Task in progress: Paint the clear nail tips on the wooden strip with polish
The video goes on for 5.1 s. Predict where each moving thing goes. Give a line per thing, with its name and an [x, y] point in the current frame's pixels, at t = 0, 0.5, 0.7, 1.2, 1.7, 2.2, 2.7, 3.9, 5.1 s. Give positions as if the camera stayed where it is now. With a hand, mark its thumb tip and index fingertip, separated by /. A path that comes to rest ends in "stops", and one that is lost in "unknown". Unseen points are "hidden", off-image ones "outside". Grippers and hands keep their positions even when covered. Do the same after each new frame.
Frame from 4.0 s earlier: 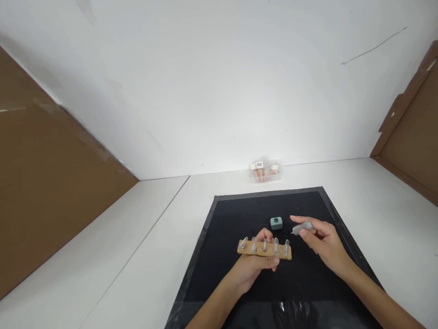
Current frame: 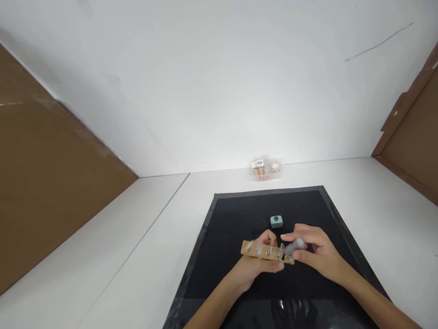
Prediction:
gray polish brush cap: [294, 246] [293, 242] [296, 242] [294, 244] [293, 242] [294, 241] [295, 245] [295, 245] [298, 220]
right hand: [294, 252]/[277, 239] [289, 247]/[276, 237] [293, 244]/[277, 236] [290, 248]/[276, 241] [289, 246]/[277, 239] [287, 245]/[276, 236] [291, 251]/[277, 240] [290, 251]/[276, 239] [298, 224]/[287, 213]

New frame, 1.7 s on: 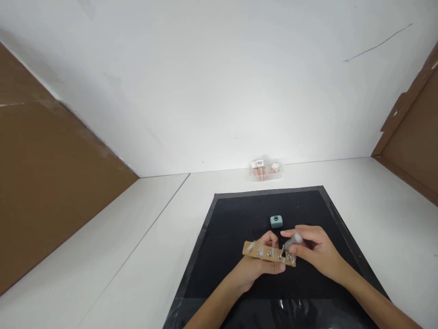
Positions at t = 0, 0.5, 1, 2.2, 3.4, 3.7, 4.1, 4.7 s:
wooden strip with clear nail tips: [270, 254] [269, 254] [269, 254] [269, 254] [263, 254] [264, 260] stops
gray polish brush cap: [293, 241] [294, 240] [294, 245] [294, 244] [297, 218] [296, 218] [282, 215] [276, 219]
left hand: [289, 270]/[270, 252] [289, 271]/[270, 252] [288, 271]/[269, 252] [289, 270]/[270, 251] [282, 270]/[265, 248] [284, 279]/[266, 253] [281, 279]/[265, 253] [281, 277]/[264, 253]
right hand: [289, 245]/[277, 238] [286, 245]/[276, 236] [291, 250]/[276, 240] [290, 251]/[276, 239] [298, 224]/[287, 212] [295, 221]/[292, 220] [282, 218]/[278, 218] [276, 224]/[273, 223]

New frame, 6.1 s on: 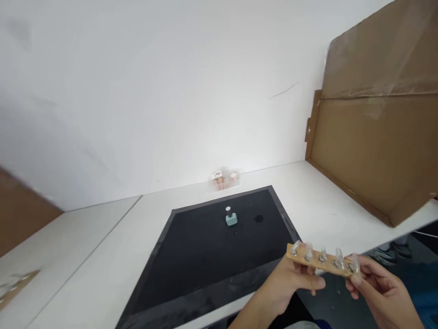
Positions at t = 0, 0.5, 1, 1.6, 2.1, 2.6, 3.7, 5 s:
wooden strip with clear nail tips: [323, 261] hidden hidden [410, 223] [406, 225] hidden hidden hidden
gray polish brush cap: [229, 211] [229, 211] [229, 211] [229, 211] [229, 211] [229, 211] [229, 211] [251, 190]
teal polish bottle: [231, 219] [231, 219] [231, 219] [231, 219] [231, 219] [231, 219] [231, 219] [251, 197]
left hand: [331, 287]/[310, 261] [308, 259]/[294, 247] [300, 254]/[288, 247] [300, 253]/[287, 248] [297, 256]/[285, 249] [236, 270]/[235, 261] [204, 210]/[201, 211] outside

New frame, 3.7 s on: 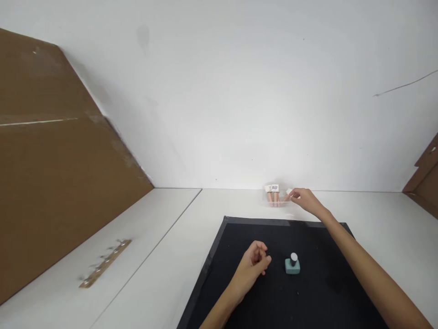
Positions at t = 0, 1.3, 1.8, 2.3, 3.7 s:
gray polish brush cap: [294, 259] [328, 234] [335, 233] [341, 233] [338, 232]
teal polish bottle: [292, 267] [325, 241] [330, 242] [336, 242] [335, 241]
wooden strip with clear nail tips: [106, 263] [106, 263] [94, 270] [199, 263] [314, 296]
left hand: [274, 259]/[267, 253] [97, 299]/[89, 294] [81, 290]/[75, 295] [164, 288]/[166, 280] [292, 310]/[294, 281]
right hand: [288, 196]/[287, 193] [322, 247]/[322, 243] unknown

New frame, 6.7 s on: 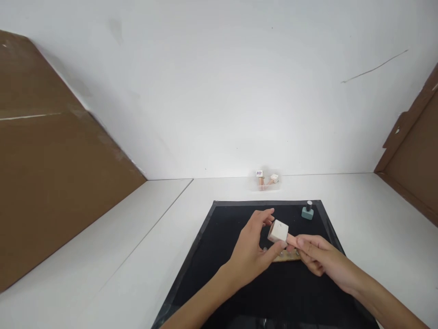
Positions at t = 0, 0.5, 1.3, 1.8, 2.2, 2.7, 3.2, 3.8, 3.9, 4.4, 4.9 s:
white square polish bottle: [278, 232] [270, 267] [263, 290] [262, 263] [262, 239] [255, 232] [254, 234] [255, 234] [256, 234] [263, 231] [256, 226]
peach polish brush cap: [294, 241] [290, 278] [281, 298] [277, 271] [278, 250] [277, 236] [276, 237] [277, 238] [277, 237] [282, 235] [289, 232]
left hand: [279, 238]/[276, 211] [282, 266]/[284, 234] [274, 317]/[282, 248] [276, 271]/[277, 227] [270, 239]/[267, 209] [260, 231]/[263, 212] [257, 230]/[265, 221] [261, 231]/[255, 230] [261, 233]/[255, 230] [269, 240]/[262, 226] [260, 228]/[258, 219]
right hand: [293, 234]/[290, 255] [287, 275]/[289, 298] [270, 309]/[288, 323] [273, 270]/[278, 284] [269, 253]/[276, 262] [279, 240]/[274, 238] [282, 242]/[275, 238] [283, 237]/[277, 241] [284, 236]/[278, 241] [286, 233]/[282, 238] [293, 235]/[287, 237]

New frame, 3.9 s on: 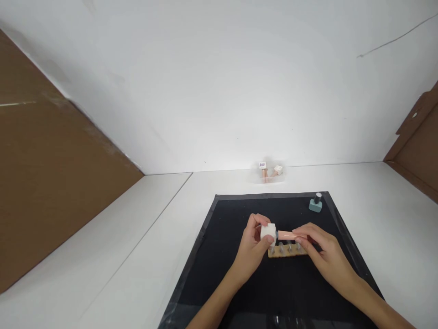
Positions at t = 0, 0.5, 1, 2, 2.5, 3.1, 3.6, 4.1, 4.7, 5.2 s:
wooden strip with clear nail tips: [289, 250] [289, 250] [289, 250] [289, 250] [289, 250] [289, 250] [289, 250] [289, 250] [301, 253] [306, 266]
white square polish bottle: [268, 234] [276, 230] [268, 225] [267, 225] [260, 217] [257, 222] [254, 225] stops
peach polish brush cap: [292, 237] [297, 234] [306, 231] [310, 230] [310, 228] [309, 229] [316, 226] [319, 229] [329, 224] [336, 210]
left hand: [274, 233]/[265, 228] [283, 240]/[273, 224] [272, 227]/[268, 216] [263, 220]/[272, 210] [263, 214]/[262, 203] [259, 216]/[256, 222] [248, 220]/[245, 214] [276, 268]/[276, 247] [297, 262]/[285, 247] [295, 231]/[299, 233]
right hand: [299, 235]/[292, 240] [301, 231]/[295, 236] [311, 234]/[304, 236] [312, 231]/[307, 231] [313, 229]/[308, 230] [313, 227]/[306, 229] [320, 221]/[313, 222] [325, 221]/[317, 224] [335, 215]/[325, 218] [335, 210]/[331, 207]

